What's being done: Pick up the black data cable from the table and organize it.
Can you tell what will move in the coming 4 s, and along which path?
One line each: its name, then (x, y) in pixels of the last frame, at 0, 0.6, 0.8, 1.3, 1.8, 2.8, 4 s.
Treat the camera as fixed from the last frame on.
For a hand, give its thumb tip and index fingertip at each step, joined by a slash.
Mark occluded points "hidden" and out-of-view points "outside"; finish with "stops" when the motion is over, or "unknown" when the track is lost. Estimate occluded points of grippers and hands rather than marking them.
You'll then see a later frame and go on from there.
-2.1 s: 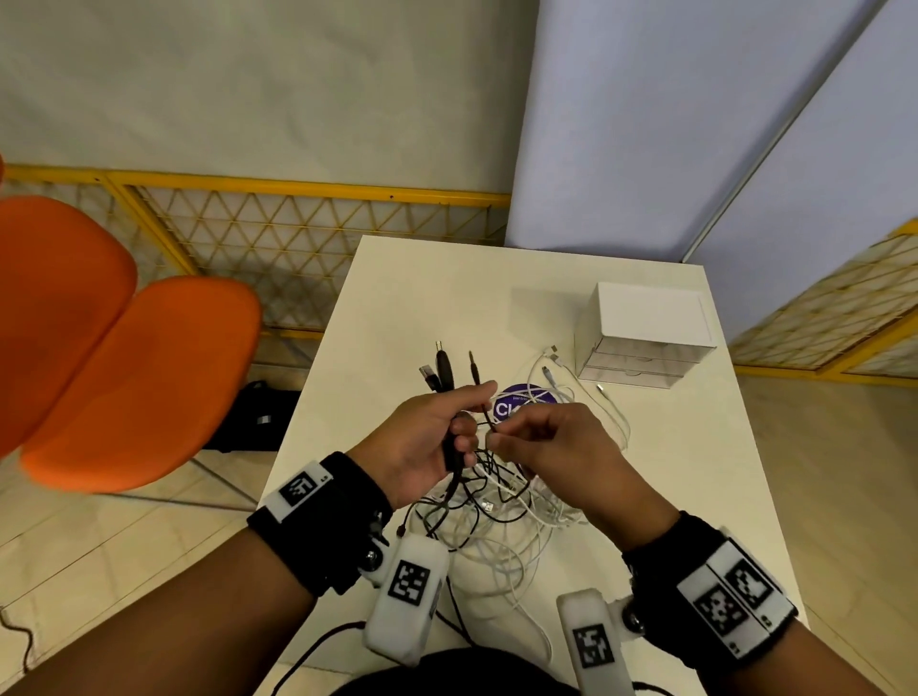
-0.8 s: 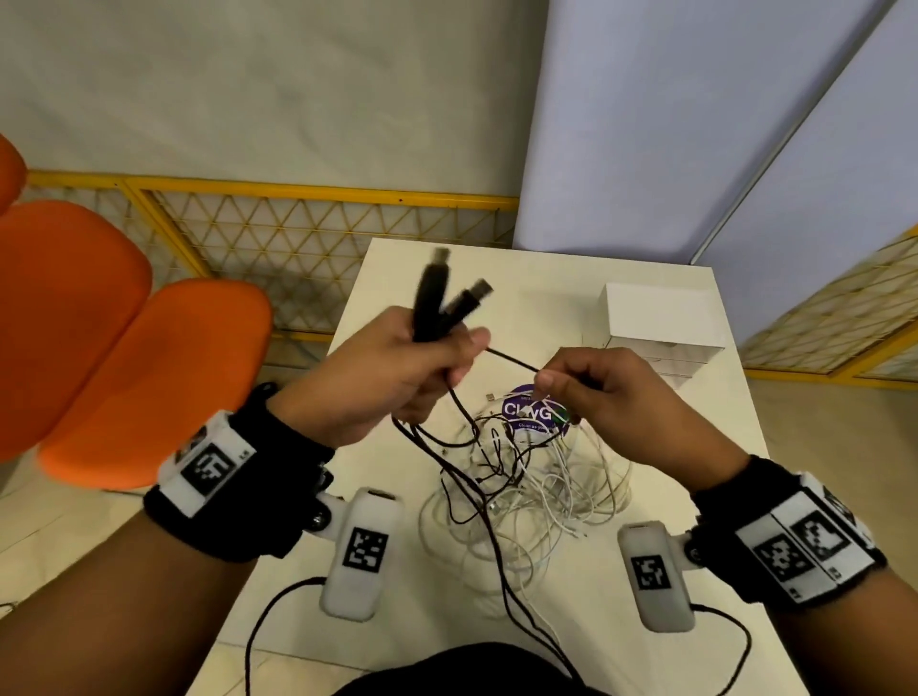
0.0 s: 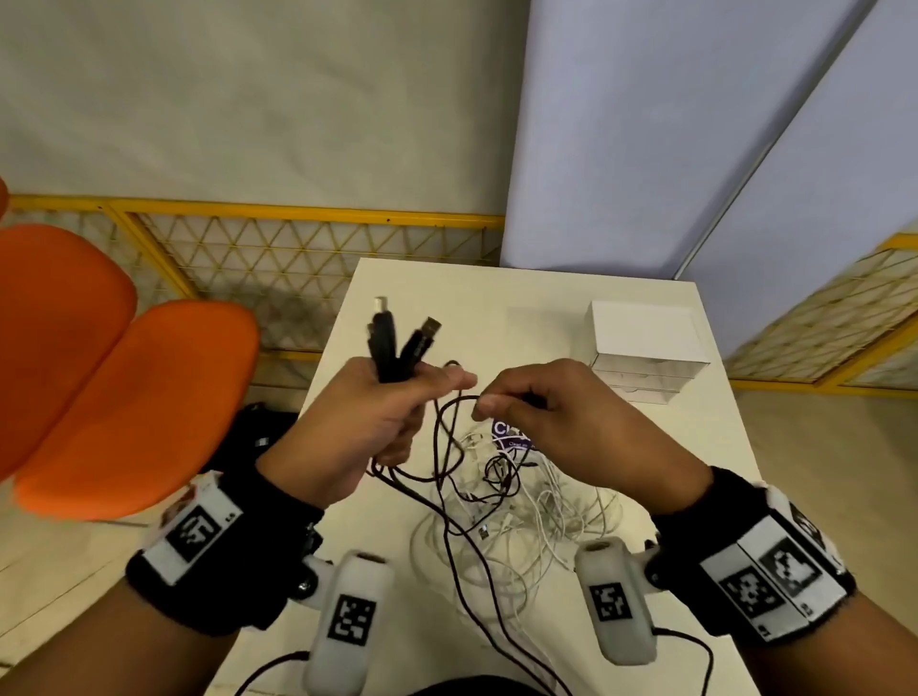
bundle of black data cables: (423, 459) (393, 443) (380, 446) (382, 460) (449, 482) (348, 447) (353, 497)
left hand: (463, 376)/(471, 394) (405, 329)/(371, 373) (357, 323)/(332, 380) (429, 385)/(422, 408) (480, 424)/(465, 459) (348, 340)/(328, 385) (383, 374)/(334, 411)
right hand: (479, 398)/(476, 418) (510, 402)/(508, 432) (520, 429)/(518, 452) (503, 416)/(497, 439) (480, 433)/(487, 460) (546, 491)/(526, 497) (718, 596)/(743, 623)

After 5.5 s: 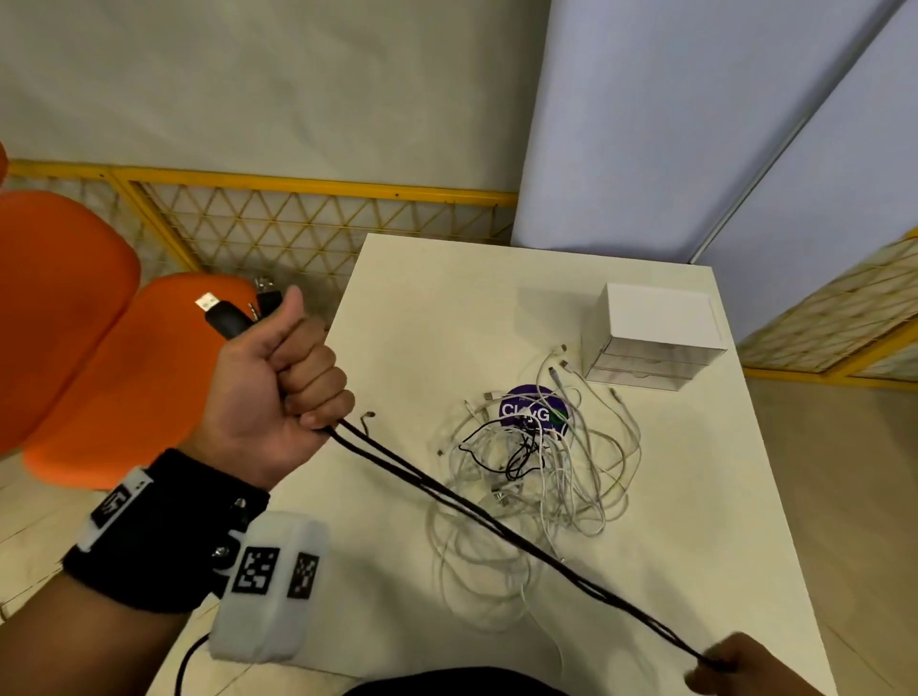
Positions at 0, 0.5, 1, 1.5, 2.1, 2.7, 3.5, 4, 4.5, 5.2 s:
bundle of black data cables: hidden hidden hidden (394, 513) (422, 476) (433, 462) (418, 507) (413, 526) (438, 522) (473, 483)

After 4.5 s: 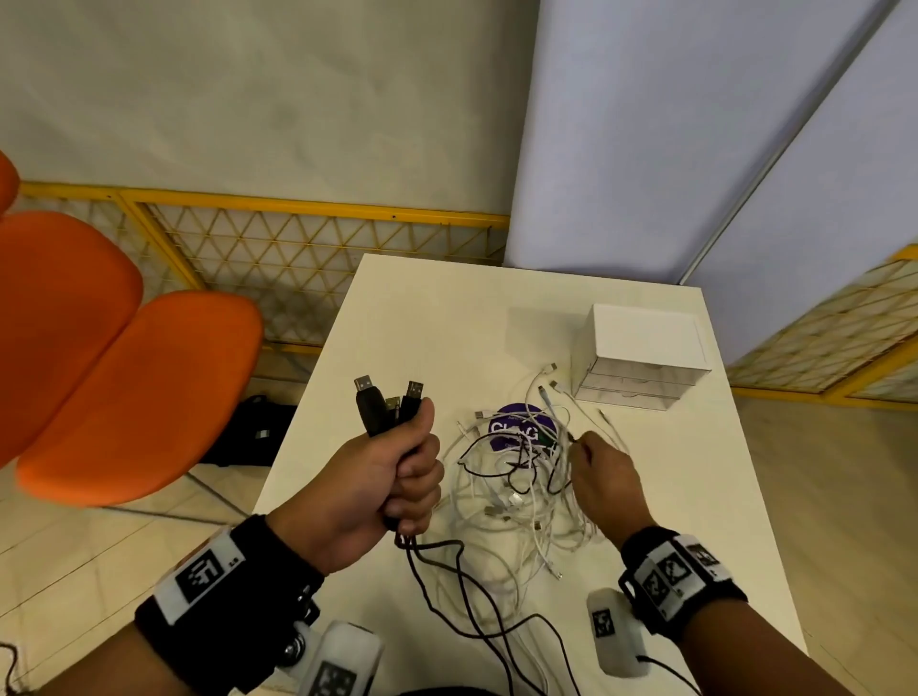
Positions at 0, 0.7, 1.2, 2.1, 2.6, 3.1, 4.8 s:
bundle of black data cables: (407, 540) (443, 501) (467, 484) (377, 493) (399, 471) (366, 466) (355, 503)
left hand: (436, 403)/(397, 469) (476, 377)/(461, 421) (509, 387)/(505, 426) (422, 376)/(417, 408) (458, 360)/(397, 390) (350, 323)/(319, 387) (389, 368)/(411, 395)
right hand: (577, 445)/(578, 470) (595, 351)/(573, 380) (492, 418)/(482, 449) (556, 434)/(571, 473) (534, 393)/(553, 438) (508, 428)/(545, 456) (713, 442)/(696, 467)

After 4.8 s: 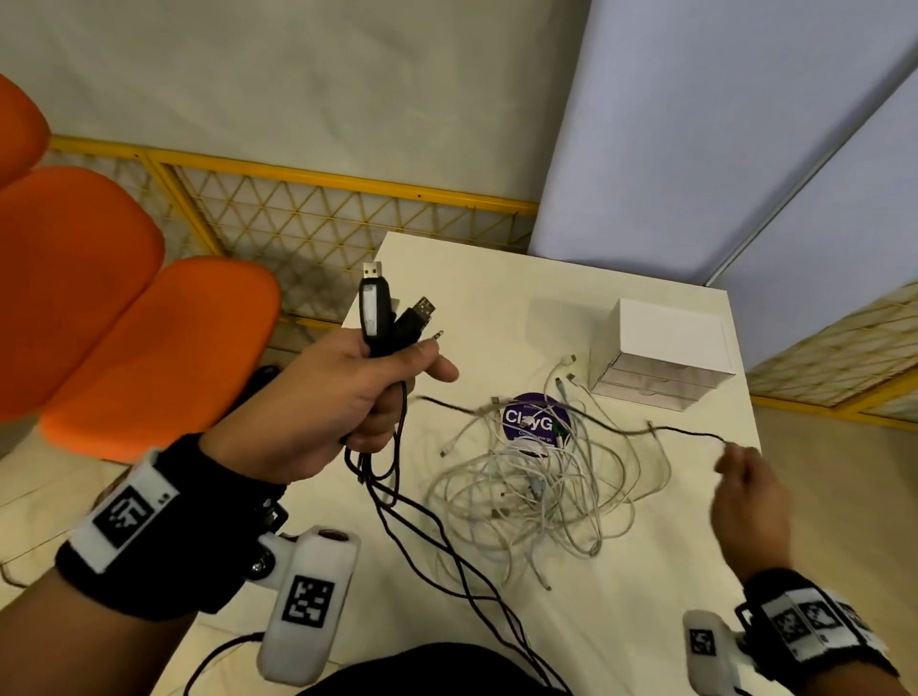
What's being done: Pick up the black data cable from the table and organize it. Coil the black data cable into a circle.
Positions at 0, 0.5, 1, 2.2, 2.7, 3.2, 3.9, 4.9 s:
bundle of black data cables: (379, 476) hidden hidden (477, 436) hidden hidden (587, 494) (596, 408)

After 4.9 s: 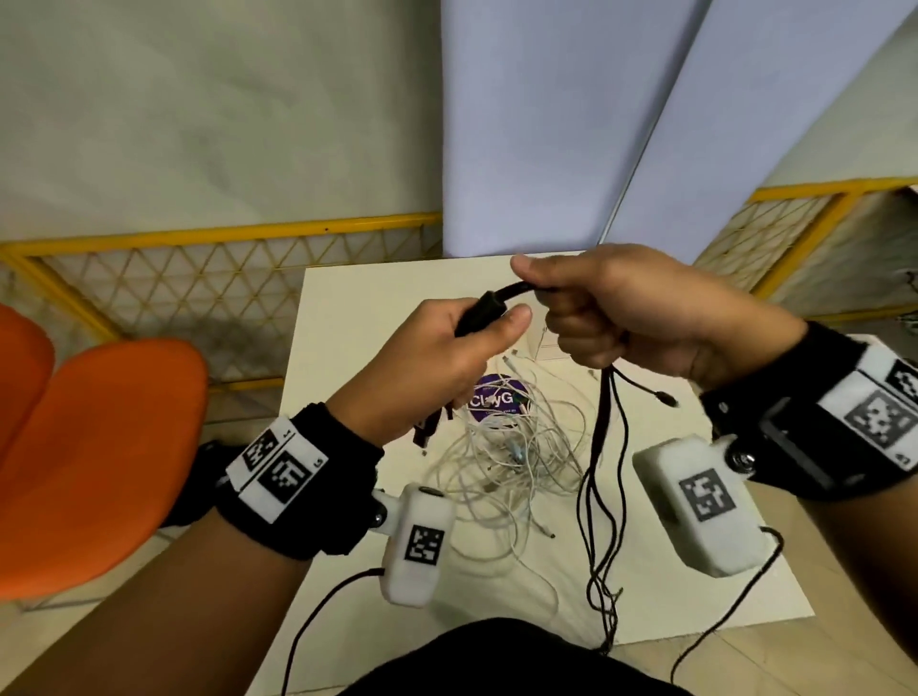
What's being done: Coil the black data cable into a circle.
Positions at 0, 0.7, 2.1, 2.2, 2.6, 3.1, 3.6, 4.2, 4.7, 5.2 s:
bundle of black data cables: (552, 323) (565, 320) (556, 332) (554, 328) (554, 333) (550, 351) (554, 399) (481, 347) (507, 371) (538, 380)
left hand: (528, 308)/(484, 345) (488, 194)/(524, 289) (578, 270)/(570, 267) (557, 261)/(583, 269) (565, 269)/(563, 261) (595, 313)/(567, 324) (597, 342)/(569, 351) (490, 258)/(521, 296) (549, 292)/(516, 338) (605, 334)/(533, 351)
right hand: (509, 260)/(587, 283) (544, 177)/(575, 250) (538, 189)/(547, 250) (510, 203)/(537, 248) (510, 186)/(488, 246) (498, 185)/(493, 236) (472, 184)/(556, 230) (502, 352)/(522, 408) (532, 397)/(593, 415) (584, 391)/(658, 360)

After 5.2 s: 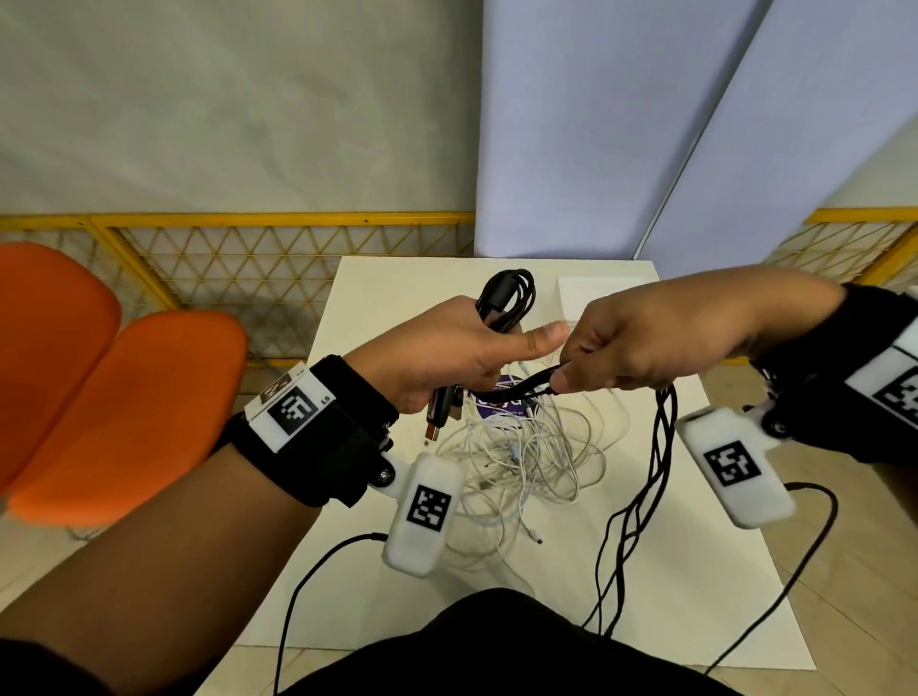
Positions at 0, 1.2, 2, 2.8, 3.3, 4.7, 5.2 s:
bundle of black data cables: (502, 373) (502, 376) (519, 361) (516, 318) (518, 322) (509, 365) (509, 373)
left hand: (570, 334)/(500, 345) (567, 377)/(516, 372) (582, 358)/(546, 387) (534, 249)/(527, 314) (554, 237)/(535, 312) (588, 375)/(544, 371) (588, 382)/(562, 377)
right hand: (548, 389)/(620, 365) (520, 359)/(516, 313) (547, 321)/(554, 312) (526, 228)/(531, 277) (513, 215)/(503, 268) (450, 303)/(445, 313) (447, 278)/(493, 297)

